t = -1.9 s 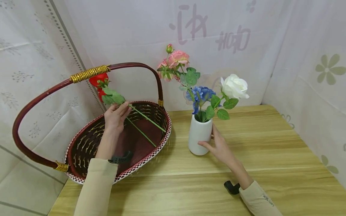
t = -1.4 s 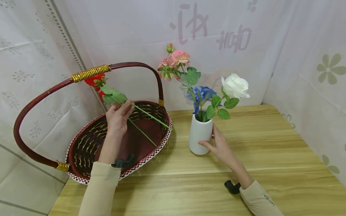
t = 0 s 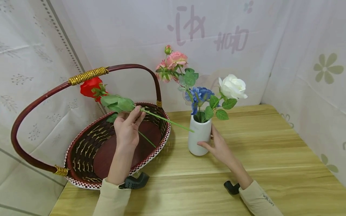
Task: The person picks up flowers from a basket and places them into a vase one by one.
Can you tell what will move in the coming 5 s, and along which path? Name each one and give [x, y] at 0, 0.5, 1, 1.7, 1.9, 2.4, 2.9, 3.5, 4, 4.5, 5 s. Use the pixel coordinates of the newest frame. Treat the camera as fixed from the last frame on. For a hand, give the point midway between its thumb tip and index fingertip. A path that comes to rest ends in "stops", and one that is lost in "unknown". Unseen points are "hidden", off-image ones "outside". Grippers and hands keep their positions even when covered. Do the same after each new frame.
red rose with open bloom: [125, 104] [132, 108] [129, 108] [123, 98] [129, 96] [145, 91] [154, 89] [168, 84] [174, 85] [181, 84] [187, 85]
left hand: [130, 105] [141, 110] [140, 108] [141, 100] [145, 98] [159, 97] [166, 96] [178, 96] [182, 101] [185, 103] [189, 105]

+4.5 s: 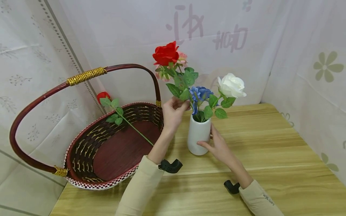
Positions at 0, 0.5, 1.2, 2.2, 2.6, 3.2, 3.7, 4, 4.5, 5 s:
red rose with open bloom: [180, 83] [186, 84] [189, 86] [190, 89] [189, 91] stops
left hand: [184, 102] [188, 104] [189, 108] [191, 112] [191, 113] [183, 111] [165, 104] [154, 100] [142, 99] [133, 99]

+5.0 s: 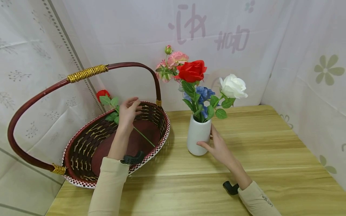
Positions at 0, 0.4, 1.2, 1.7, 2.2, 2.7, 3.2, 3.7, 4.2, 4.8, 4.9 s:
red rose with tighter bloom: [117, 112] [117, 112] [117, 112] [117, 112] [120, 113] [120, 112] [120, 110] [120, 109] [119, 107] [123, 107] [124, 107]
left hand: [133, 98] [127, 98] [115, 104] [113, 109] [117, 114] [118, 114] [117, 110] [115, 108] [114, 105] [120, 105] [121, 105]

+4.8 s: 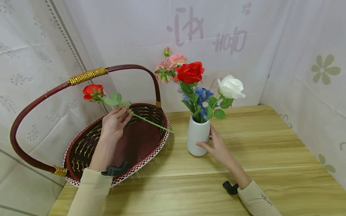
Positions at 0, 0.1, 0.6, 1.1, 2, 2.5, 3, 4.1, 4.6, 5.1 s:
red rose with tighter bloom: [122, 107] [122, 107] [127, 108] [133, 111] [129, 112] [121, 98] [117, 76] [138, 66] [150, 73] [158, 77]
left hand: [120, 106] [121, 106] [125, 110] [133, 114] [143, 120] [139, 110] [134, 91] [147, 77] [161, 85] [169, 93]

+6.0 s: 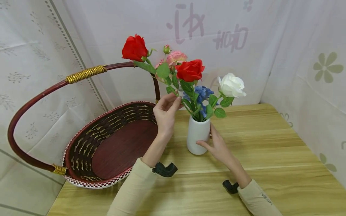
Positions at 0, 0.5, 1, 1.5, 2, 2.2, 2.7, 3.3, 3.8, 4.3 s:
red rose with tighter bloom: [165, 81] [170, 81] [173, 82] [175, 84] [177, 86] [178, 86] [181, 87] [183, 88] stops
left hand: [175, 96] [177, 98] [181, 102] [183, 106] [184, 108] [184, 109] [186, 111] [188, 111] [188, 111] [184, 114]

